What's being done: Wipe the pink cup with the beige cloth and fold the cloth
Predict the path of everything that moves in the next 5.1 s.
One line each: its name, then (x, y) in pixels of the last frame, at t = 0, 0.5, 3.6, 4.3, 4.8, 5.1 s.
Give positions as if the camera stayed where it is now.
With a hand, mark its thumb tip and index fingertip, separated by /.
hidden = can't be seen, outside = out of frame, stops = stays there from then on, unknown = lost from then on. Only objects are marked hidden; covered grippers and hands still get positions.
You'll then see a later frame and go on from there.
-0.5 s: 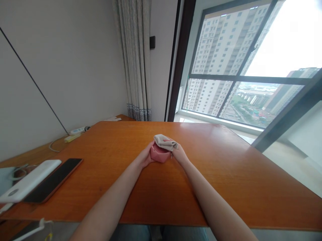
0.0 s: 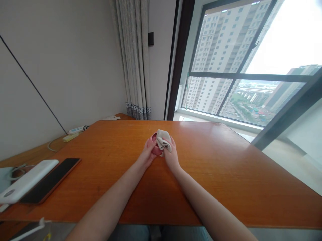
pink faceted cup: (157, 145) (160, 150) (163, 149) (159, 141) (162, 152) (157, 145)
beige cloth: (164, 140) (164, 142) (172, 136) (172, 142) (170, 139) (169, 144)
left hand: (158, 141)/(156, 134) (156, 141)/(160, 138) (156, 142)/(162, 140) (160, 144)/(152, 135) (158, 143)/(160, 143) (156, 142)/(153, 139)
right hand: (164, 146)/(161, 138) (165, 144)/(162, 139) (172, 138)/(167, 136) (167, 140)/(167, 135) (168, 141)/(163, 141) (165, 142)/(165, 137)

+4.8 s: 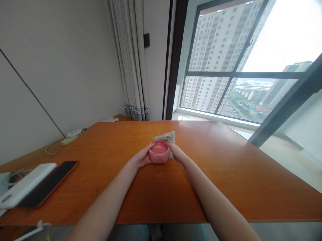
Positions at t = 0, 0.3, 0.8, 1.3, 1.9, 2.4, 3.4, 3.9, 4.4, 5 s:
pink faceted cup: (159, 152) (154, 145) (159, 147) (159, 144) (158, 143) (156, 146) (155, 145) (155, 148) (148, 141) (156, 143)
beige cloth: (167, 139) (166, 143) (170, 137) (172, 135) (172, 137) (169, 137) (167, 140) (167, 139) (164, 146) (167, 147)
left hand: (155, 144)/(157, 143) (152, 142)/(150, 140) (152, 140)/(157, 139) (151, 140)/(156, 138) (155, 142)/(153, 138) (152, 141)/(154, 139) (153, 143)/(149, 141) (150, 141)/(152, 140) (143, 138)/(145, 136) (153, 141)/(152, 139)
right hand: (165, 141)/(160, 141) (162, 142)/(162, 137) (166, 138)/(163, 137) (168, 139)/(165, 135) (167, 139)/(166, 134) (164, 140)/(161, 137) (162, 143)/(165, 137) (163, 142)/(161, 139) stops

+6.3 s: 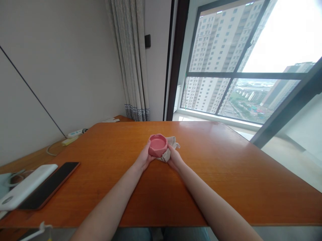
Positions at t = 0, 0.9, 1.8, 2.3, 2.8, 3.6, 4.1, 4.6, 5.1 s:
pink faceted cup: (157, 145) (162, 148) (158, 147) (161, 151) (150, 144) (183, 138) (213, 141) (213, 143) (211, 143)
beige cloth: (169, 147) hidden (171, 146) (173, 145) (161, 157) (165, 154) stops
left hand: (152, 140)/(157, 141) (158, 144)/(159, 141) (156, 144)/(155, 142) (157, 144)/(159, 143) (146, 142)/(146, 141) (163, 152)/(163, 147) (167, 165)/(167, 162) (166, 167)/(167, 164) (166, 163)/(164, 160)

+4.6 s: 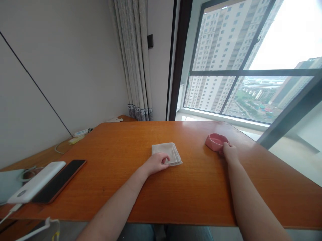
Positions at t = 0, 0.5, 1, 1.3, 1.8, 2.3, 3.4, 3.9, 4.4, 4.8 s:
beige cloth: (168, 153) (168, 153) (159, 148) (162, 147) (166, 147) stops
left hand: (168, 166)/(169, 163) (169, 162)/(167, 159) (149, 142)/(149, 144) (135, 141)/(134, 140) (149, 149)/(147, 148) (144, 150)/(142, 152) (147, 148)/(142, 148) (147, 149)/(145, 144) unknown
right hand: (222, 143)/(221, 143) (218, 138)/(226, 135) (169, 159)/(167, 152) (180, 151)/(178, 147) (186, 149)/(186, 147) (185, 151)/(185, 147) (183, 149)/(182, 142) (174, 155)/(177, 145) unknown

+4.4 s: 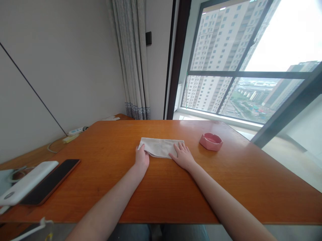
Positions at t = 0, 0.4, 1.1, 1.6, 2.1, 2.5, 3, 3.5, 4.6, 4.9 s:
beige cloth: (162, 148) (163, 147) (160, 146) (160, 150) (161, 150) (160, 150) (164, 152) (163, 152) (225, 162) (227, 165)

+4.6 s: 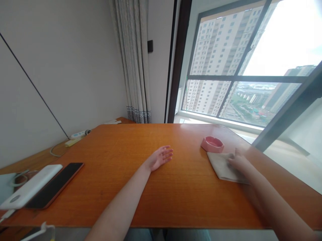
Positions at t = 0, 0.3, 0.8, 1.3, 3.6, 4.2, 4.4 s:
pink faceted cup: (212, 145) (212, 145) (212, 145) (212, 145) (175, 150) (126, 140) (111, 144)
left hand: (166, 149)/(169, 147) (164, 147)/(168, 147) (162, 148)/(168, 150) (165, 149)/(168, 152) (174, 162)/(173, 155) (131, 147)/(126, 148) (117, 149)/(112, 150)
right hand: (228, 158)/(230, 151) (186, 153)/(184, 139) (157, 155)/(155, 154) (158, 156)/(155, 155) (175, 160)/(180, 157) (182, 151)/(181, 143) (183, 150)/(182, 143)

